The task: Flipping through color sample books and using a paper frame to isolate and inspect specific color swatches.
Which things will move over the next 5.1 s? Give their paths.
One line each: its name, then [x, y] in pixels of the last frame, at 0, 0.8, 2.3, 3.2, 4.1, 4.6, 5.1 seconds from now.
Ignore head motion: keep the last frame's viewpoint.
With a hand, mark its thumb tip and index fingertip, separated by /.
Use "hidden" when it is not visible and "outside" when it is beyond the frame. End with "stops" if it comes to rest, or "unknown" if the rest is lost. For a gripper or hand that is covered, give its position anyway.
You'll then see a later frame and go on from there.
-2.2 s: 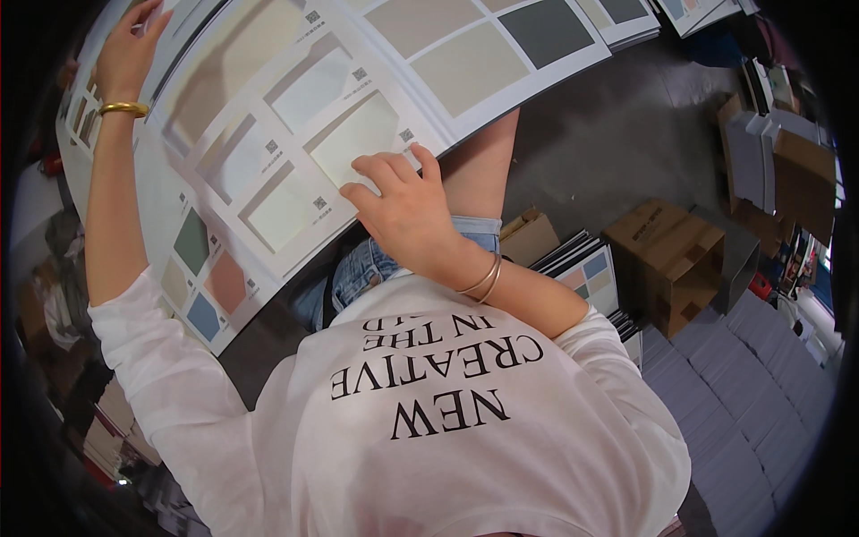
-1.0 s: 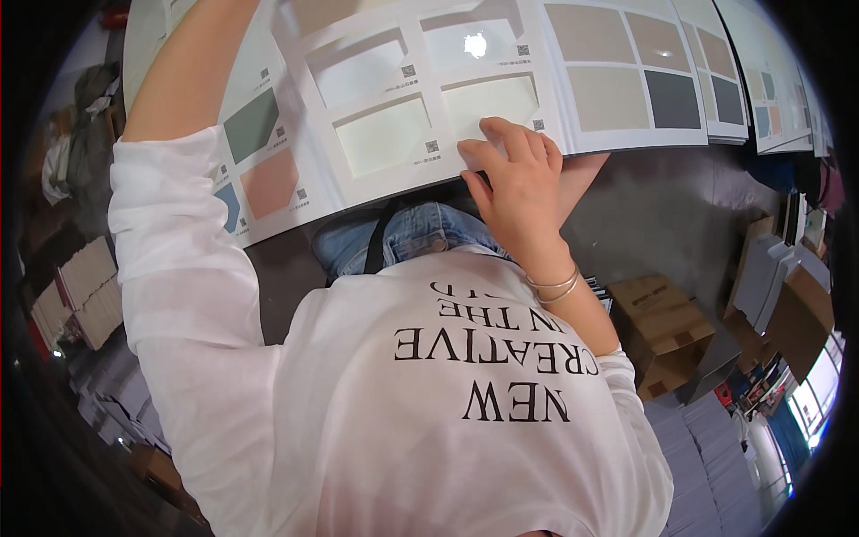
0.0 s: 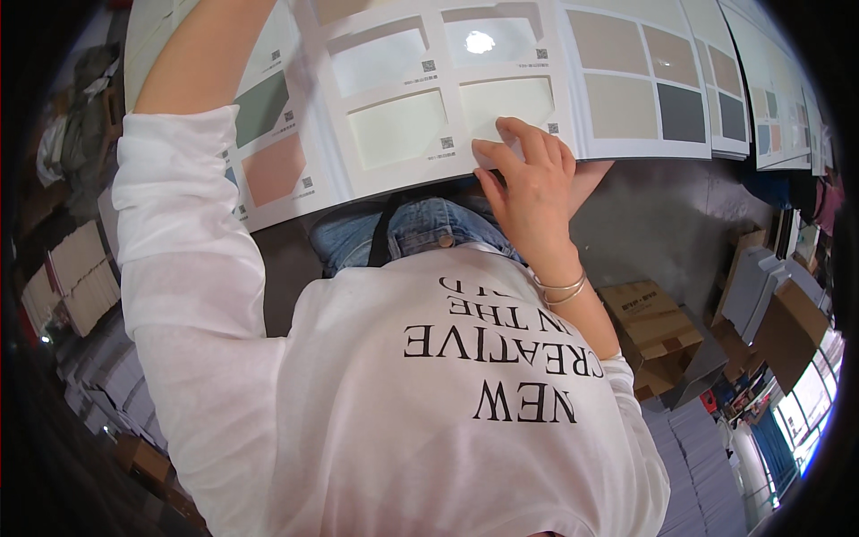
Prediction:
left hand: outside outside outside [316, 16]/outside outside outside outside

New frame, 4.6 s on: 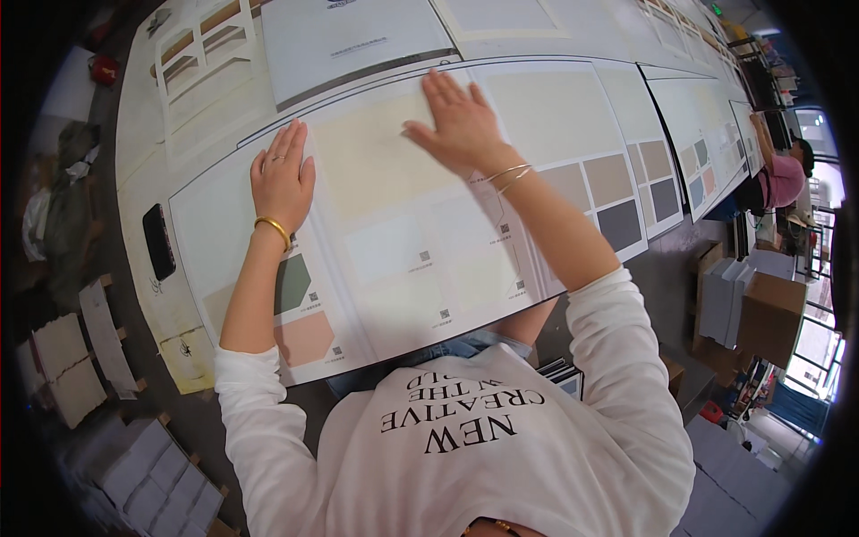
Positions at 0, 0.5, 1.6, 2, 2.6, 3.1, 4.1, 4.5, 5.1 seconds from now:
white paper window frame: [419, 212] [421, 212] [437, 182] [436, 181] [410, 196] [407, 206] [422, 204] [424, 197] [444, 191]
left hand: [306, 161]/[303, 125] [313, 158]/[283, 121] [311, 144]/[300, 115] [312, 140]/[301, 112] [363, 311]/[352, 264] [363, 319]/[347, 271] [374, 318]/[360, 273] [378, 316]/[362, 272] unknown
right hand: [405, 126]/[428, 76] [434, 112]/[459, 68] [376, 286]/[343, 248] [416, 381]/[382, 350] [402, 389]/[372, 351] [507, 329]/[520, 274] [430, 118]/[439, 74] [303, 237]/[291, 190] [298, 113]/[307, 77]

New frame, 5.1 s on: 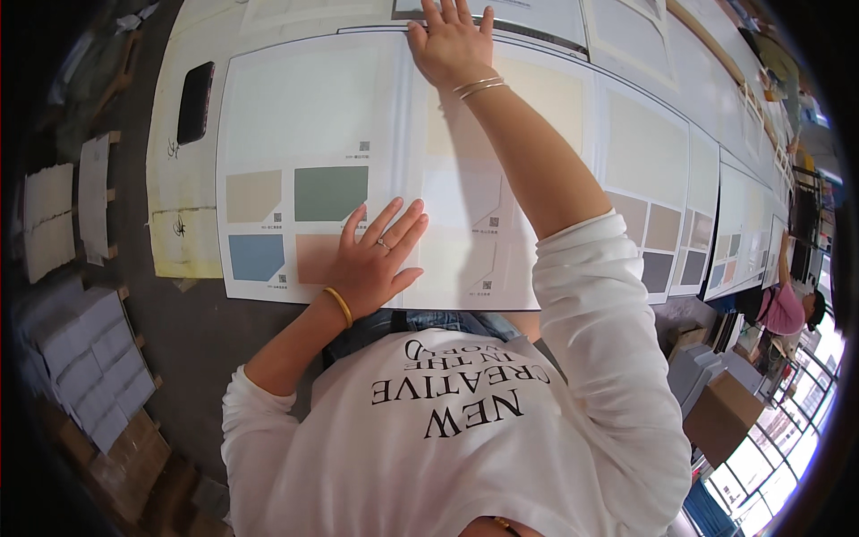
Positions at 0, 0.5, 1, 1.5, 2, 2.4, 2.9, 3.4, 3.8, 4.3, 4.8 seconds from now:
white paper window frame: [499, 168] [486, 158] [481, 162] [487, 161] [481, 154] [475, 153] [477, 153] [477, 151] [473, 149] [486, 150] [518, 179]
tri-fold color sample book: [490, 172] [490, 172] [490, 172] [490, 172] [490, 172] [490, 172] [490, 172] [490, 172] [490, 172] [493, 169] [536, 200]
right hand: [413, 30]/[433, 2] [413, 138]/[417, 92] [570, 125]/[587, 93] [489, 259]/[505, 207] [405, 281]/[419, 222] [556, 248]/[580, 213] [464, 294]/[498, 243] [491, 306]/[527, 264] [607, 304]/[601, 296] [583, 282]/[570, 289] [597, 298]/[606, 285]

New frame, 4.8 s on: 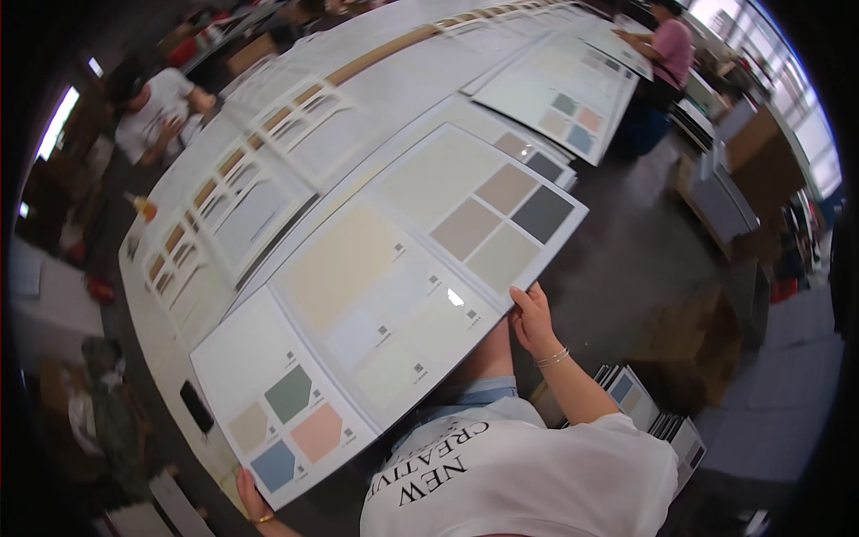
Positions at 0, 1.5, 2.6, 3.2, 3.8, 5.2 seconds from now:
white paper window frame: [373, 295] [573, 84] [576, 72] stops
tri-fold color sample book: [376, 298] [561, 89] [569, 85] stops
white paper window frame: [184, 279] [184, 279] [184, 279] [184, 279] [206, 274] [128, 295]
left hand: [243, 466]/[249, 454] [356, 351]/[355, 335] [232, 338]/[223, 332] [207, 294]/[201, 295] [176, 306]/[187, 312] [88, 274]/[94, 265]
right hand: [514, 286]/[511, 270] [532, 157]/[533, 137] [462, 279]/[455, 260] [454, 299]/[444, 266] [460, 304]/[453, 275] [421, 297]/[410, 275]

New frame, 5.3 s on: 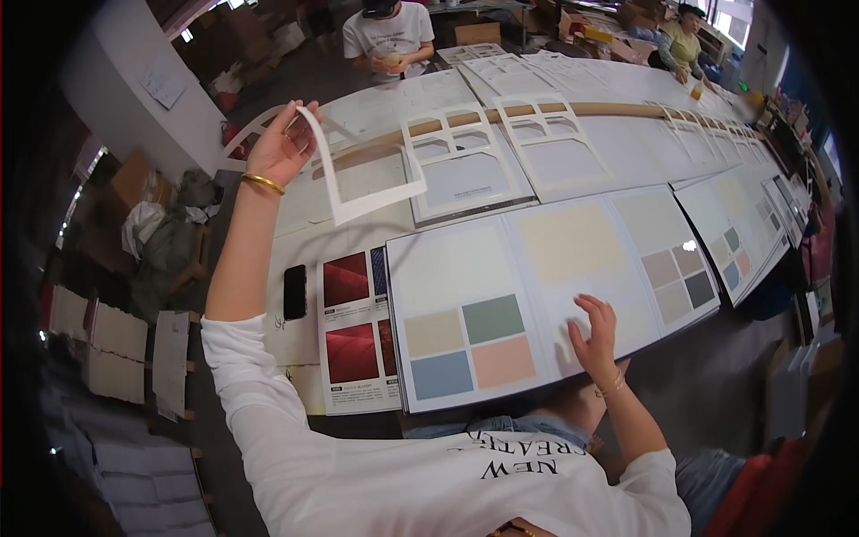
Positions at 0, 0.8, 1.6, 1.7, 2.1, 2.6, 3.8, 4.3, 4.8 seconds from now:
white paper window frame: [333, 154] [555, 175] [557, 206] [553, 218] [526, 263] [510, 266] [436, 257] [451, 286] [454, 291]
left hand: [289, 104]/[299, 103] [418, 171]/[450, 159] [456, 259]/[491, 230] [485, 299]/[510, 260] [446, 149]/[453, 110] [441, 106]/[436, 66] [381, 107]/[373, 89] [423, 168]/[414, 152] [437, 185]/[430, 171]
right hand: [572, 324]/[577, 302] [546, 178]/[558, 151] [584, 210]/[579, 195] [583, 222]/[574, 208] [563, 253]/[546, 237] [539, 250]/[525, 236] [490, 357]/[485, 341] [508, 393]/[500, 378] [503, 395]/[498, 380]

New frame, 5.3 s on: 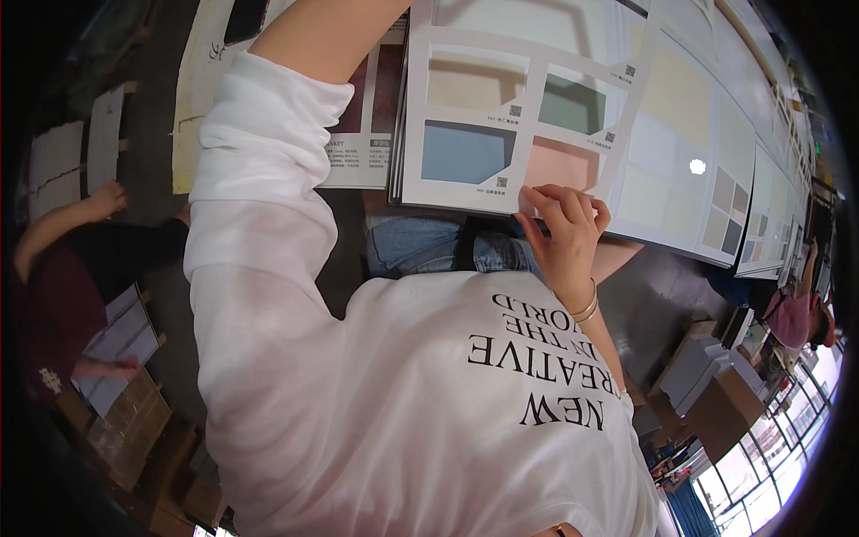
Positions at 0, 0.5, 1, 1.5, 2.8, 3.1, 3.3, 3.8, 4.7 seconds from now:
white paper window frame: [537, 51] [532, 52] [532, 54] [529, 55] [528, 57] [527, 57] [527, 58] [527, 60] [521, 68]

